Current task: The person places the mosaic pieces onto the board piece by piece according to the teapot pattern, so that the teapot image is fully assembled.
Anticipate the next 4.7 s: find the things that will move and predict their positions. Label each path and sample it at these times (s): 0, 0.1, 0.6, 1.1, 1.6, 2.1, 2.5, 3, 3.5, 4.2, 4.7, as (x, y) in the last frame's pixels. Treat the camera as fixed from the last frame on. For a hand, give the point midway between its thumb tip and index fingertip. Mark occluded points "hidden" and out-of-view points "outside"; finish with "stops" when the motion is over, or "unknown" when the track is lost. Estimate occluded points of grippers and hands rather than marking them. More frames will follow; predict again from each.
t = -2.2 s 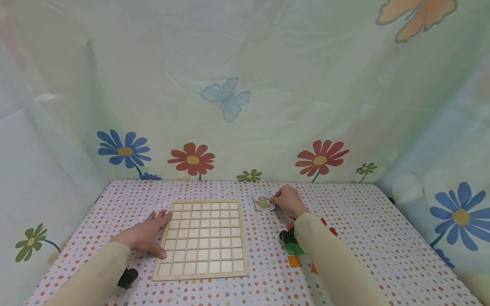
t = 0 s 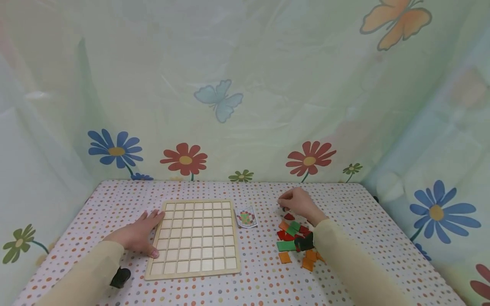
blue semicircle tile: (285, 209) (285, 209) (285, 209) (286, 209) (276, 204) (237, 202) (209, 206) (198, 206) stops
right hand: (289, 203) (293, 202) (295, 208) (297, 210) (288, 206) (250, 204) (222, 208) (211, 208) (211, 207) (233, 202) (287, 208)

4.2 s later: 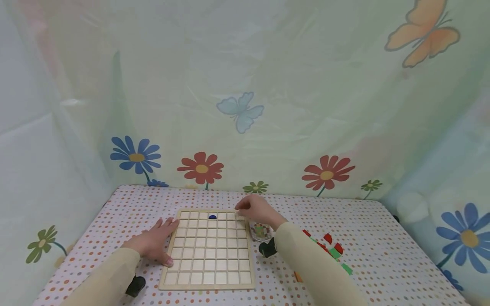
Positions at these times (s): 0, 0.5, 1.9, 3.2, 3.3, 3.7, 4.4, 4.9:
red quarter-circle tile: (298, 250) (298, 250) (296, 250) (288, 245) (288, 244) (267, 230) (213, 221) (204, 222)
right hand: (248, 212) (303, 222) (305, 252) (301, 250) (301, 248) (280, 236) (225, 227) (215, 228)

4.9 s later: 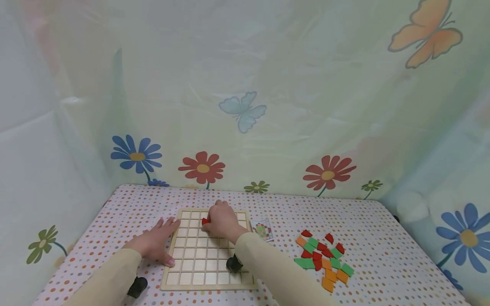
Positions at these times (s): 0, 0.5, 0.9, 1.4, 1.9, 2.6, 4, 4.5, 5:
right hand: (217, 228) (214, 223) (215, 223) (214, 222) (218, 221) (226, 215) (325, 244) (323, 241) (312, 245)

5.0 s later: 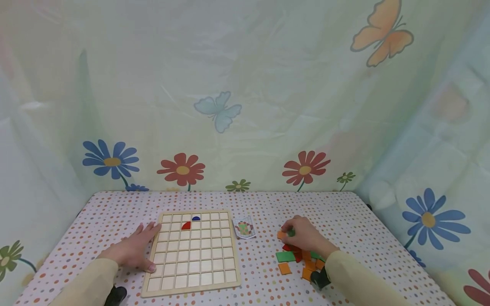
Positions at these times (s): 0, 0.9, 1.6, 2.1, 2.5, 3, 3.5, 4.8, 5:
orange square tile: (282, 235) (270, 227) (220, 225) (201, 224) (197, 225) stops
right hand: (293, 238) (283, 231) (233, 226) (213, 225) (210, 226) (208, 227) (209, 225) (288, 219) (299, 224)

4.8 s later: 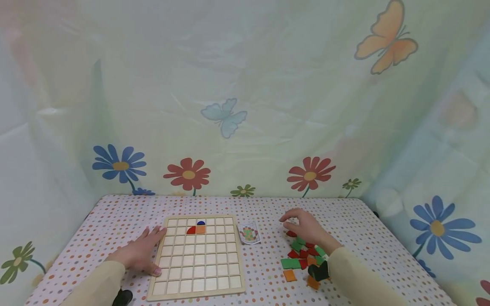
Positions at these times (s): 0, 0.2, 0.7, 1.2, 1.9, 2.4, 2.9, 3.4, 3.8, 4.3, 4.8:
red quarter-circle tile: (303, 254) (303, 254) (303, 254) (303, 254) (300, 252) (299, 251) (293, 241) (256, 230) (229, 225) (214, 227) (211, 228)
right hand: (293, 224) (304, 230) (307, 235) (307, 244) (311, 255) (311, 255) (303, 245) (266, 232) (239, 227) (224, 229) (221, 231)

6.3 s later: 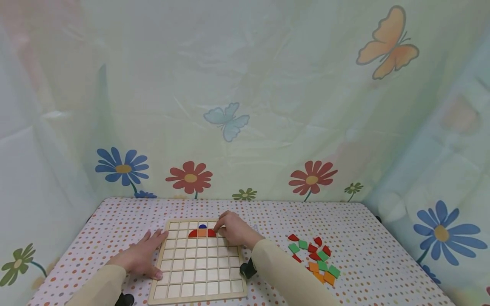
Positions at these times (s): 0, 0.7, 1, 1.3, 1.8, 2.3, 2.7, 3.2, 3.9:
green square tile: (294, 248) (294, 248) (294, 248) (294, 248) (294, 248) (294, 249) (293, 248) (278, 235) (228, 228)
right hand: (228, 233) (251, 227) (282, 228) (305, 236) (306, 249) (306, 249) (306, 249) (292, 237) (241, 229)

